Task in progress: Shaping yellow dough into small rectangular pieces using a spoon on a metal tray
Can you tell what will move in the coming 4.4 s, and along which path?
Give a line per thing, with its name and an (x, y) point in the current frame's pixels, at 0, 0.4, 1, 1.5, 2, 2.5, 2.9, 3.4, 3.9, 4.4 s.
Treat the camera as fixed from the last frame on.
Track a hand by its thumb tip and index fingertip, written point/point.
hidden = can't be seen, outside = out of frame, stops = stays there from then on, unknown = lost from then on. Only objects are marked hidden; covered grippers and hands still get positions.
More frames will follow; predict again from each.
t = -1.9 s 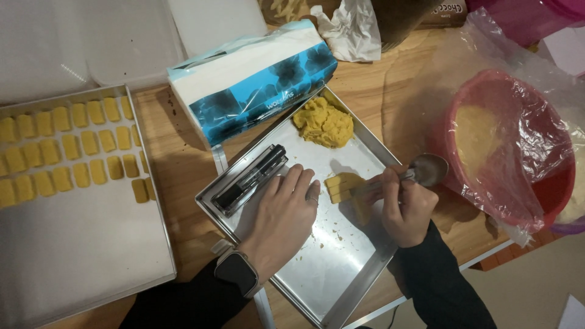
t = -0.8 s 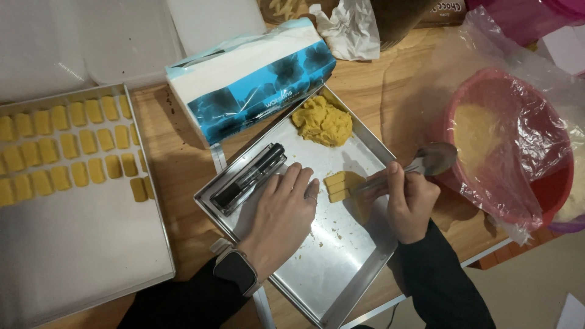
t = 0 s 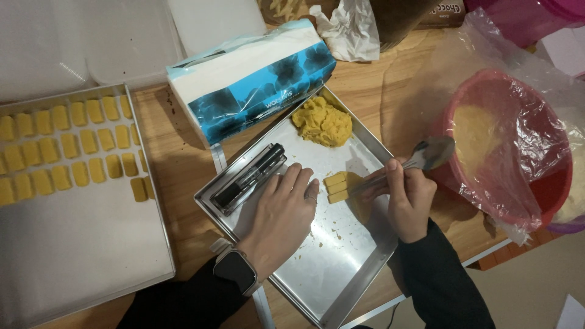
metal spoon: (403, 168) (402, 166) (402, 164) (401, 164) (400, 163) (397, 163) (395, 163) stops
right hand: (393, 162)/(374, 177) (393, 161)/(378, 175) (394, 159)/(377, 172) (392, 158)/(376, 172) (392, 158)/(377, 169) (387, 157)/(375, 168) (384, 158)/(373, 169) (384, 159)/(371, 170) stops

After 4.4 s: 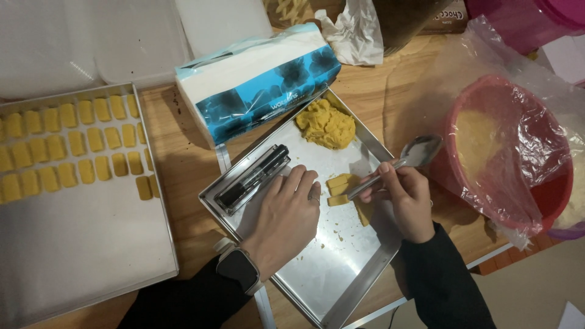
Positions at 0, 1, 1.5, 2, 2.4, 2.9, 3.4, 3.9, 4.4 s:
metal spoon: (395, 168) (406, 193) (400, 193) (400, 192) (396, 191) (404, 182) (386, 175) (382, 178) (386, 176)
left hand: (305, 202)/(316, 188) (326, 219)/(318, 204) (323, 216)/(322, 203) (324, 216)/(321, 204) (323, 216)/(321, 205) (350, 217)/(343, 175) (342, 206)/(333, 189) (339, 205)/(333, 188) (349, 213)/(336, 184)
right hand: (383, 163)/(372, 173) (410, 183)/(418, 183) (406, 182)/(412, 187) (404, 181)/(409, 183) (398, 181)/(404, 184) (411, 172)/(411, 174) (389, 164)/(391, 167) (381, 170)/(379, 171) (387, 168)/(384, 171)

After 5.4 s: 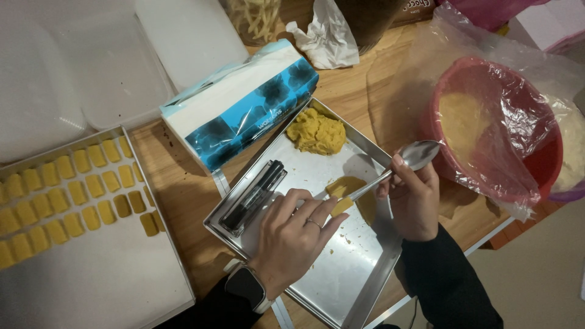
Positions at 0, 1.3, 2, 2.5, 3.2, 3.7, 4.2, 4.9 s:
metal spoon: (393, 171) (385, 178) (385, 174) (380, 176) (375, 187) (377, 183) (373, 190) (374, 187)
small rectangular yellow dough piece: (342, 206) (357, 237) (347, 217) (320, 176) (351, 236) (352, 237) (356, 251) (353, 244)
left hand: (347, 215)/(336, 196) (361, 252)/(366, 218) (363, 241)/(349, 182) (327, 200)/(304, 158) (357, 265)/(367, 211) (358, 260)/(362, 218) (360, 270)/(370, 234) (358, 270)/(368, 226)
right hand: (393, 158)/(398, 172) (381, 163)/(375, 158) (386, 160)/(386, 161) (381, 167)/(389, 164) (371, 170)/(380, 160) (378, 166)/(381, 161) (369, 173)/(367, 157) (373, 170)/(377, 165)

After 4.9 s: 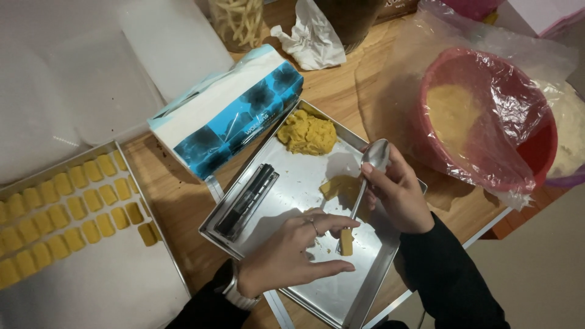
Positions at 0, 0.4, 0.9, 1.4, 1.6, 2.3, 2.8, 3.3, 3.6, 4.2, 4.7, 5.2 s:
metal spoon: (365, 185) (366, 182) (368, 170) (364, 173) (364, 173) (375, 167) (374, 168) (374, 171) (371, 176) (370, 177) (385, 176) (386, 185)
small rectangular yellow dough piece: (346, 242) (341, 234) (313, 198) (311, 206) (312, 206) (323, 200) (320, 194) (312, 193) (311, 203) (309, 203) stops
left hand: (350, 268)/(359, 224) (350, 264)/(348, 198) (324, 212)/(314, 182) (325, 212)/(319, 187) (323, 212)/(321, 188) (325, 213)/(319, 188) (320, 209)/(311, 178) (322, 210)/(314, 175) (317, 210)/(317, 189) (321, 209)/(315, 194) (315, 205)/(311, 188) (316, 207)/(312, 191)
right hand: (362, 168)/(367, 162) (367, 165)/(371, 163) (372, 161)/(373, 152) (369, 165)/(368, 155) (369, 164)/(368, 155) (379, 156)/(378, 153) (378, 157)/(379, 152) (380, 160)/(382, 157) (377, 166)/(379, 161) (377, 167)/(378, 162) (402, 161)/(405, 156) (401, 172)/(405, 167)

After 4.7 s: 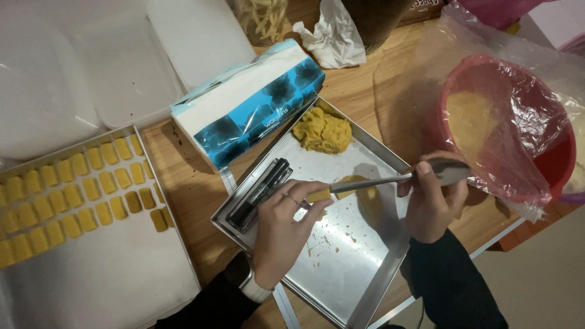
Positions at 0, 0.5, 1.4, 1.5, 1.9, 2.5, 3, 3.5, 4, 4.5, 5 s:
metal spoon: (402, 178) (403, 187) (387, 180) (386, 179) (395, 176) (396, 178) (391, 186) (382, 193) (399, 181) stops
small rectangular yellow dough piece: (318, 196) (320, 198) (322, 202) (323, 203) (335, 205) (342, 215) (354, 238) (352, 251) (347, 218) (344, 211) (335, 207)
left hand: (330, 202)/(327, 185) (330, 204)/(328, 189) (337, 205)/(328, 191) (339, 206)/(329, 188) (348, 226)/(347, 187) (353, 235)/(351, 204) (360, 268)/(374, 216) (358, 276)/(370, 242) (354, 238)/(352, 187) (349, 224)/(354, 192) (340, 218)/(343, 198)
right hand: (421, 164)/(424, 159) (420, 175)/(424, 170) (395, 166)/(397, 164) (394, 166)/(395, 161) (401, 162)/(402, 159) (402, 161)/(403, 159) (392, 166)/(391, 165) (380, 174)/(377, 171) (404, 163)/(405, 159) (407, 162)/(407, 160) (410, 165)/(409, 161)

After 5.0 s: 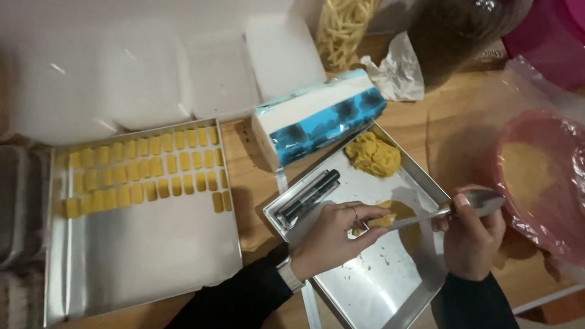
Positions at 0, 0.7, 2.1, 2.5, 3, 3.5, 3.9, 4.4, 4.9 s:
metal spoon: (446, 212) (461, 208) (453, 207) (453, 207) (453, 209) (455, 209) (457, 212) (455, 211) (467, 206)
small rectangular yellow dough piece: (382, 220) (367, 195) (197, 206) (201, 204) (205, 204) (207, 204) (206, 205) (205, 206) (207, 202)
left hand: (385, 231)/(390, 214) (365, 204)/(371, 191) (194, 201)/(195, 202) (197, 201)/(198, 198) (200, 202)/(199, 196) (200, 202)/(201, 196) (204, 201)/(200, 195) (202, 203)/(202, 195) (202, 211)/(195, 193)
right hand: (459, 198)/(458, 194) (481, 195)/(484, 194) (467, 197)/(488, 164) (469, 195)/(468, 192) (468, 199)/(487, 164) (470, 196)/(474, 197) (472, 197)/(477, 195) (471, 195)/(473, 194) (487, 192)/(487, 191)

